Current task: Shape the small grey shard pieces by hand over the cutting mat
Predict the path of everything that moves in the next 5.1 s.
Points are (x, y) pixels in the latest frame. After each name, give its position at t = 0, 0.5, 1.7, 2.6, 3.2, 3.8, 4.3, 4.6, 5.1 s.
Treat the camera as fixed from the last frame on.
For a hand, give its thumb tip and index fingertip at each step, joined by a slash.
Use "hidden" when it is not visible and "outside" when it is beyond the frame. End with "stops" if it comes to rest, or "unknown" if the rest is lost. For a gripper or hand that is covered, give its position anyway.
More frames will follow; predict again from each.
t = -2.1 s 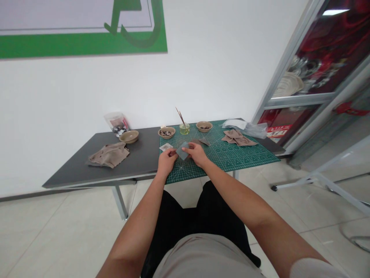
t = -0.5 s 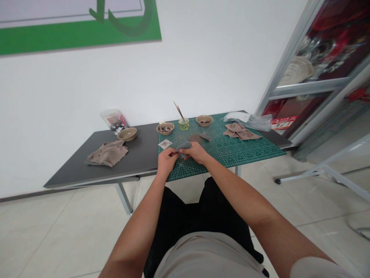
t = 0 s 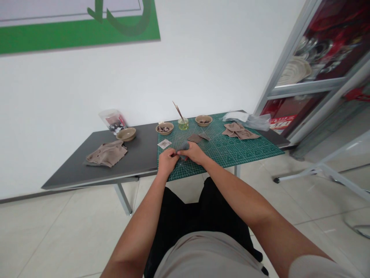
left hand: (178, 155)/(177, 158) (178, 155)/(177, 157) (178, 152)/(178, 151) (178, 155)/(177, 157) (179, 156)/(177, 158) (181, 155)/(178, 154) stops

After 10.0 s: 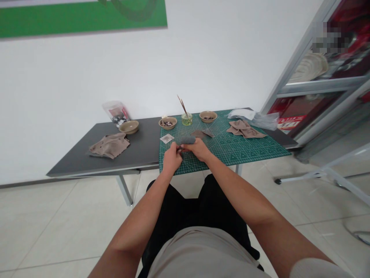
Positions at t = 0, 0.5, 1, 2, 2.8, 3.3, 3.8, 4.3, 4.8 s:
grey sandpaper square: (188, 141) (188, 142) (188, 141) (189, 139) (182, 146) stops
left hand: (178, 151)/(179, 150) (178, 151)/(179, 150) (179, 151)/(180, 151) (177, 145)/(176, 141) (177, 145)/(175, 146) (180, 147)/(182, 146) stops
right hand: (181, 146)/(181, 144) (181, 147)/(181, 144) (182, 147)/(182, 145) (186, 139)/(188, 139) (178, 151)/(178, 142) (185, 147)/(181, 143) (183, 150)/(183, 151) stops

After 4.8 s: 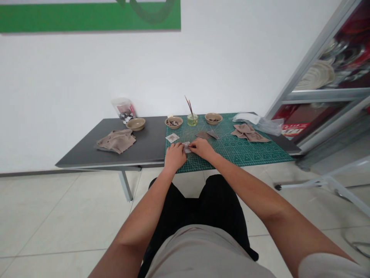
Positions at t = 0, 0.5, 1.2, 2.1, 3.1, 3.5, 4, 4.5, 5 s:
left hand: (184, 151)/(185, 147) (183, 151)/(184, 147) (183, 151)/(183, 148) (182, 152)/(183, 147) (179, 152)/(181, 140) (179, 152)/(181, 140) (181, 152)/(181, 141) (181, 151)/(182, 142) (180, 152)/(183, 145)
right hand: (188, 149)/(188, 150) (187, 148)/(188, 149) (188, 150)/(187, 150) (186, 150)/(188, 151) (184, 148)/(183, 148) (184, 148)/(182, 149) (183, 149)/(181, 150) stops

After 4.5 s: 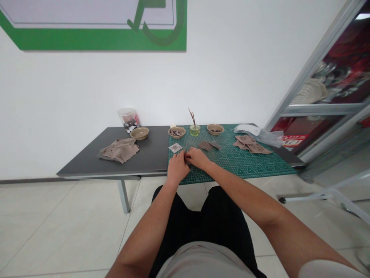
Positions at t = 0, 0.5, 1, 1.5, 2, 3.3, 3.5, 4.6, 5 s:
right hand: (185, 160)/(184, 160) (185, 161)/(184, 162) (186, 163)/(184, 163) (190, 161)/(187, 160) (193, 162)/(190, 162) (191, 155)/(188, 155) (191, 156)/(189, 155) (188, 156)/(190, 150) (188, 159)/(189, 148)

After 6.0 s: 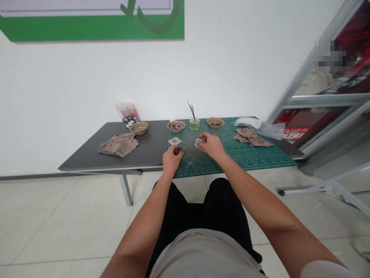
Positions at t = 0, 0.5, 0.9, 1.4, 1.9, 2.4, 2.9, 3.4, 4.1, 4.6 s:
grey sandpaper square: (199, 143) (200, 144) (200, 146) (192, 143) (189, 151) (188, 152) (189, 153) (190, 152) (191, 151) (195, 146)
small dark shard: (178, 150) (178, 151) (179, 150) (180, 151) (182, 152) (182, 153) (182, 154) (183, 154) (185, 153) (179, 151)
left hand: (181, 152)/(180, 148) (181, 153)/(181, 149) (182, 152)/(182, 149) (183, 153)/(182, 152) (183, 155)/(183, 155) (183, 156)/(183, 158) (183, 156)/(183, 158) (183, 156)/(184, 158) (185, 155)/(185, 156) (182, 152)/(181, 151)
right hand: (199, 144)/(199, 140) (200, 146)/(200, 145) (199, 149)/(199, 149) (187, 144)/(190, 145) (185, 150)/(188, 149) (184, 151)/(190, 151) (183, 154)/(187, 152) (184, 153)/(190, 152) (185, 150)/(191, 148) (191, 143)/(194, 142)

